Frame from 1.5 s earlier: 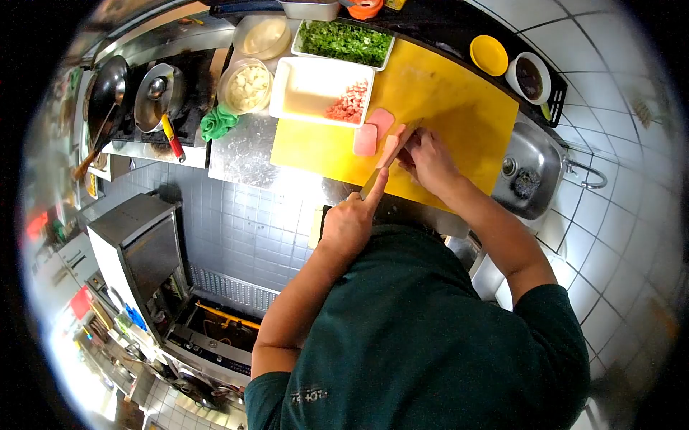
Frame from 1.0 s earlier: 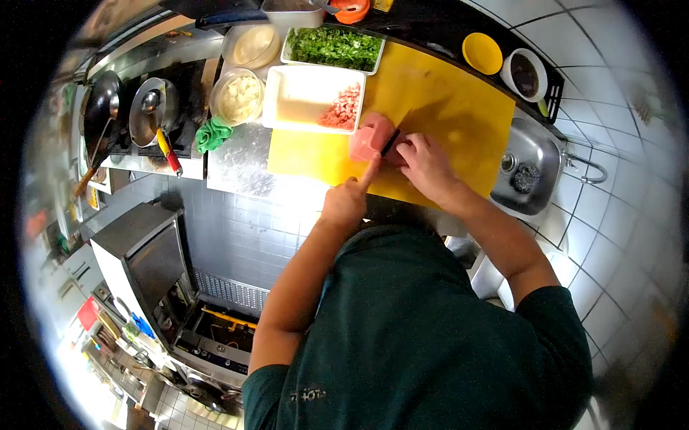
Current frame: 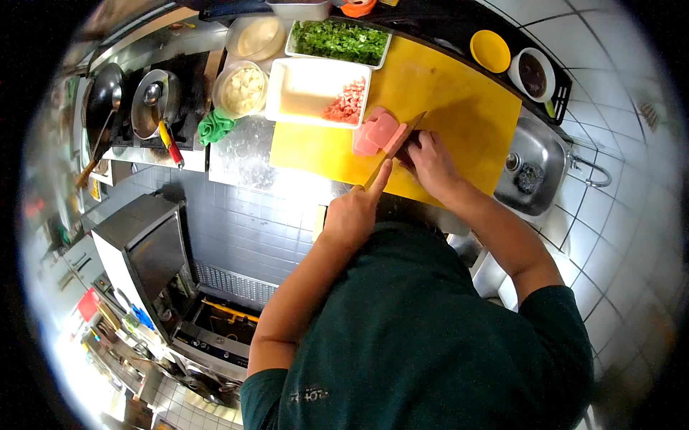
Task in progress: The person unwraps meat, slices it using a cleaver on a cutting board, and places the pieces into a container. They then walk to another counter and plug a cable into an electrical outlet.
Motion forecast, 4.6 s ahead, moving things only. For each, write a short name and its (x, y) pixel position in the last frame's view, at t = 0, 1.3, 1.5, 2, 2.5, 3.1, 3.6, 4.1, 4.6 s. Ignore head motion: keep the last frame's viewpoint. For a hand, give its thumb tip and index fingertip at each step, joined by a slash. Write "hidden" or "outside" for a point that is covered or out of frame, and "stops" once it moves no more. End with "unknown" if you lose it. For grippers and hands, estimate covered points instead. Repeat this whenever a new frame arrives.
cleaver with wooden handle: (396, 146) (393, 181) (407, 153) (420, 165) (413, 174) (418, 155) (417, 193) (432, 154) (430, 171)
left hand: (367, 202)/(385, 162) (366, 216)/(382, 175) (364, 207)/(384, 166) (363, 203)/(385, 164) (366, 215)/(385, 176) (366, 186)/(385, 149) (368, 217)/(389, 177) (371, 199)/(394, 159) (368, 187)/(387, 148)
right hand: (410, 160)/(408, 147) (412, 159)/(409, 148) (413, 159)/(410, 150) (412, 164)/(412, 150) (411, 162)/(409, 150) (413, 167)/(414, 149) (409, 164)/(409, 148) (416, 162)/(415, 152) (408, 168)/(427, 135)

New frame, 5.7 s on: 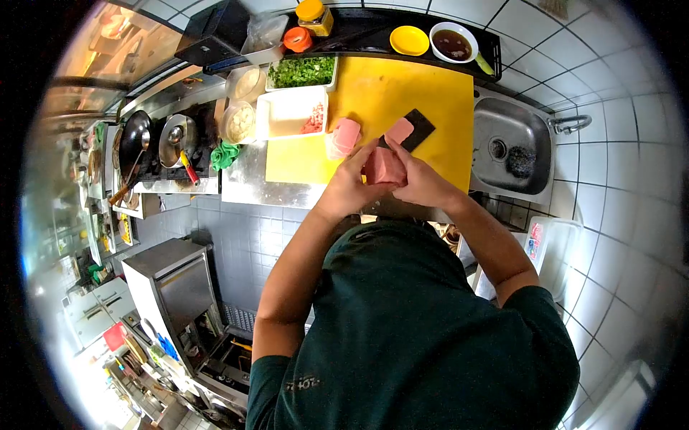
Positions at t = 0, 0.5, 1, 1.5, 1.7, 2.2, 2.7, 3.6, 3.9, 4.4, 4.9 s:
block of pink luncheon meat: (383, 168) (360, 166) (381, 185) (352, 206) (344, 206) (335, 237) (276, 267) (287, 262) (279, 273) (243, 174) (267, 120)
clear plastic meat wrapper: (392, 169) (390, 164) (399, 183) (388, 192) (368, 191) (371, 243) (391, 296) (355, 337) hidden hidden hidden
left hand: (392, 189)/(376, 141) (373, 185)/(342, 140) (391, 208)/(380, 165) (339, 214)/(360, 179) (344, 211)/(346, 179) (337, 250)/(348, 203) (268, 270)/(281, 252) (290, 271)/(300, 255) (267, 278)/(283, 256) (249, 175)/(239, 155) (274, 111)/(260, 114)
right hand: (388, 189)/(388, 139) (401, 167)/(404, 155) (395, 189)/(390, 176) (398, 184)/(384, 191) (387, 174)/(370, 170) (381, 196)/(383, 204) (401, 286)/(407, 282) (360, 345)/(364, 349) (367, 313)/(377, 315) (418, 276)/(428, 272) (460, 241)/(465, 233)

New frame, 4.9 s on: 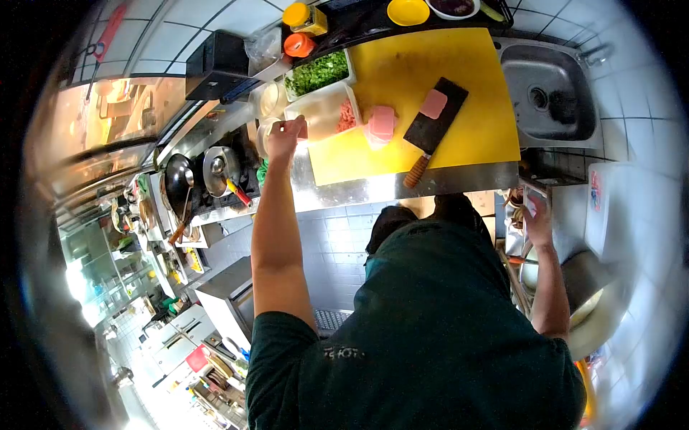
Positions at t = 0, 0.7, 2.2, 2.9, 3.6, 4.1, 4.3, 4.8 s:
block of pink luncheon meat: (298, 129) (315, 126) (317, 125) (323, 111) (331, 120) (325, 108) stops
left hand: (302, 119)/(290, 125) (320, 129)/(307, 124) (315, 136)/(312, 124) (329, 119)/(318, 106) (337, 122)/(327, 121) (330, 103)/(317, 110) (330, 110)/(312, 110) (374, 147)/(363, 149)
right hand: (522, 206)/(526, 196) (475, 168)/(483, 154) (351, 133)/(350, 131) (352, 133)/(351, 131) (352, 132)/(352, 130) (351, 130)/(350, 129) (355, 124)/(350, 119) (430, 108)/(440, 96)

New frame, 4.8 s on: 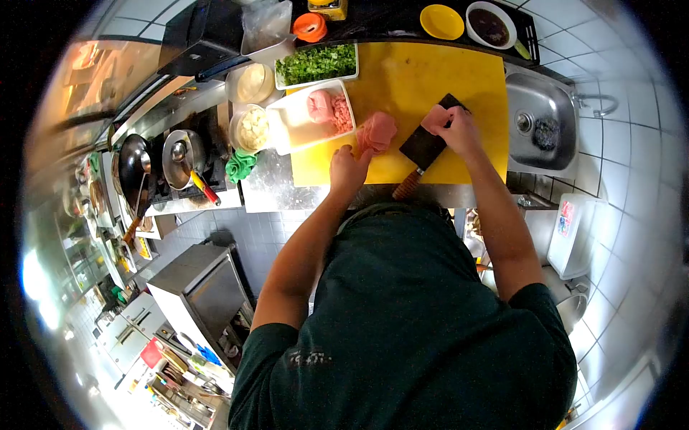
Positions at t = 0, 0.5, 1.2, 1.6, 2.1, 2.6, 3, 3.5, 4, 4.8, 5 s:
block of pink luncheon meat: (320, 105) (320, 105) (320, 105) (320, 105) (320, 105) (320, 105) (320, 105) (320, 105) (320, 105) (300, 121) (293, 122)
stack of pink meat slices: (378, 131) (377, 130) (373, 130) (375, 130) (372, 146) (374, 157) (370, 156) (371, 148) (375, 148) (347, 123) (336, 119)
single pink meat slice: (435, 119) (411, 121) hidden hidden hidden hidden hidden hidden hidden hidden hidden
left hand: (368, 154)/(354, 154) (363, 138)/(362, 145) (376, 138)/(366, 138) (388, 139)/(369, 140) (373, 160)/(365, 151) (371, 170)/(359, 150) (370, 166)/(347, 144) (362, 143)/(371, 135) (357, 158)/(343, 138) (302, 108)/(290, 111) (295, 123)/(287, 116)
right hand: (435, 126)/(446, 115) (417, 117)/(421, 109) (380, 135)/(375, 109) (385, 141)/(371, 123) (382, 149)/(372, 136) (370, 140)/(366, 136) (370, 148)/(366, 145) (383, 155)/(365, 131) (373, 153)/(371, 142) (348, 120)/(341, 118) (334, 117)/(333, 123)

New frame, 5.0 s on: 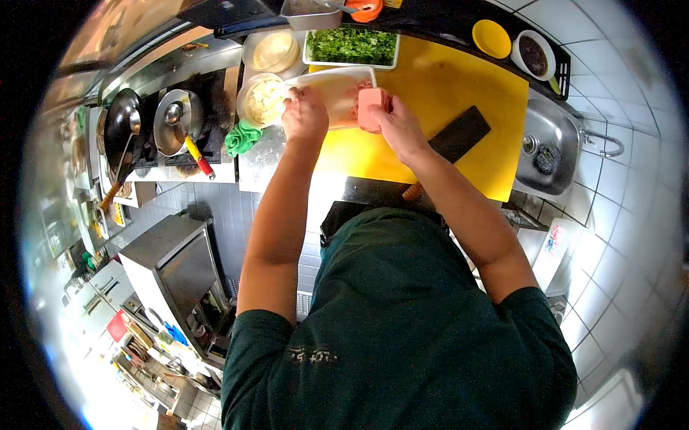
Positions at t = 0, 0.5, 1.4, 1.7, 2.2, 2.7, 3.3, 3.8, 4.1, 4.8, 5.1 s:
cleaver with wooden handle: (454, 142) (454, 142) (454, 142) (454, 142) (453, 146) (483, 105) stops
stack of pink meat slices: (372, 109) (330, 93) (336, 93) stops
left hand: (317, 103)/(309, 94) (296, 128)/(282, 113) (294, 125)/(291, 110) (288, 126)/(289, 116) (299, 165)/(293, 156) (305, 131)/(296, 118) (333, 204)/(323, 187) (327, 218)/(320, 202) (342, 264)/(340, 253) (367, 305)/(364, 297) (336, 310)/(339, 304)
right hand: (371, 107)/(367, 112) (333, 92)/(339, 91) (401, 60)/(407, 58) (401, 74)/(411, 64) (414, 201)/(420, 185) (476, 164)/(488, 148) (459, 217)/(450, 210) (460, 227)/(458, 205) (470, 234)/(466, 213) (422, 246)/(409, 225) (355, 255)/(351, 245)

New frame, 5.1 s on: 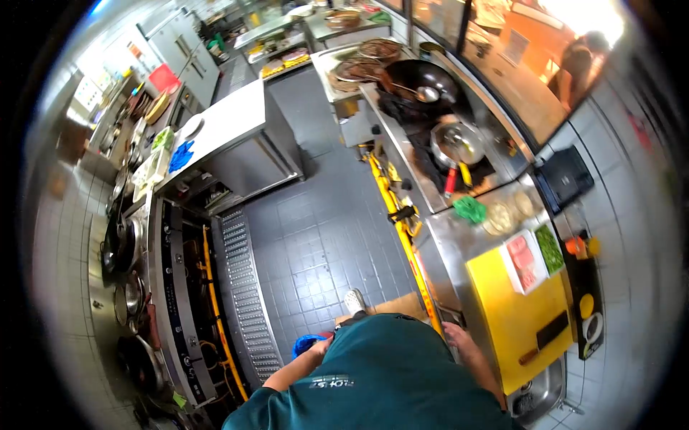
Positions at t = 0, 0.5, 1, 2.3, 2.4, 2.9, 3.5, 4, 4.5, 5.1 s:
left hand: (340, 346)/(339, 345) (270, 272)/(265, 271) (277, 255)/(274, 257) (246, 103)/(240, 105) (248, 106)/(241, 110) (251, 66)/(245, 67) (263, 34)/(264, 32) (276, 33)/(276, 33) (287, 21)/(288, 22) (290, 18)/(291, 19)
right hand: (450, 331)/(445, 325) (392, 291)/(398, 298) (362, 199)/(372, 196) (285, 73)/(286, 77) (283, 65)/(285, 69) (281, 38)/(282, 45) (300, 5)/(300, 9) outside outside outside

